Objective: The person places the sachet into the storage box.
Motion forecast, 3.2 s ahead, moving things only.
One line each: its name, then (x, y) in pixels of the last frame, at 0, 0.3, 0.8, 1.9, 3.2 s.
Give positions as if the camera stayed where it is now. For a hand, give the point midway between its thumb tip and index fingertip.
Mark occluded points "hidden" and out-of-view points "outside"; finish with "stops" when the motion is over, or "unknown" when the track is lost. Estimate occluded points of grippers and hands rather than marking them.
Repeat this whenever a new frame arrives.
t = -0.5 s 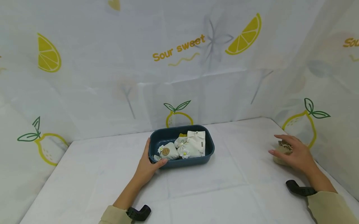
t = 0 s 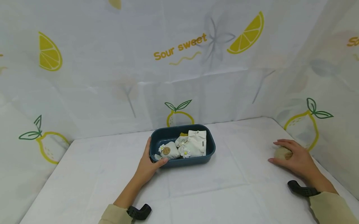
beige cloth sachet: (283, 154) (283, 154) (285, 151) (212, 134) (165, 137)
right hand: (278, 152) (279, 153) (281, 151) (208, 136) (164, 140)

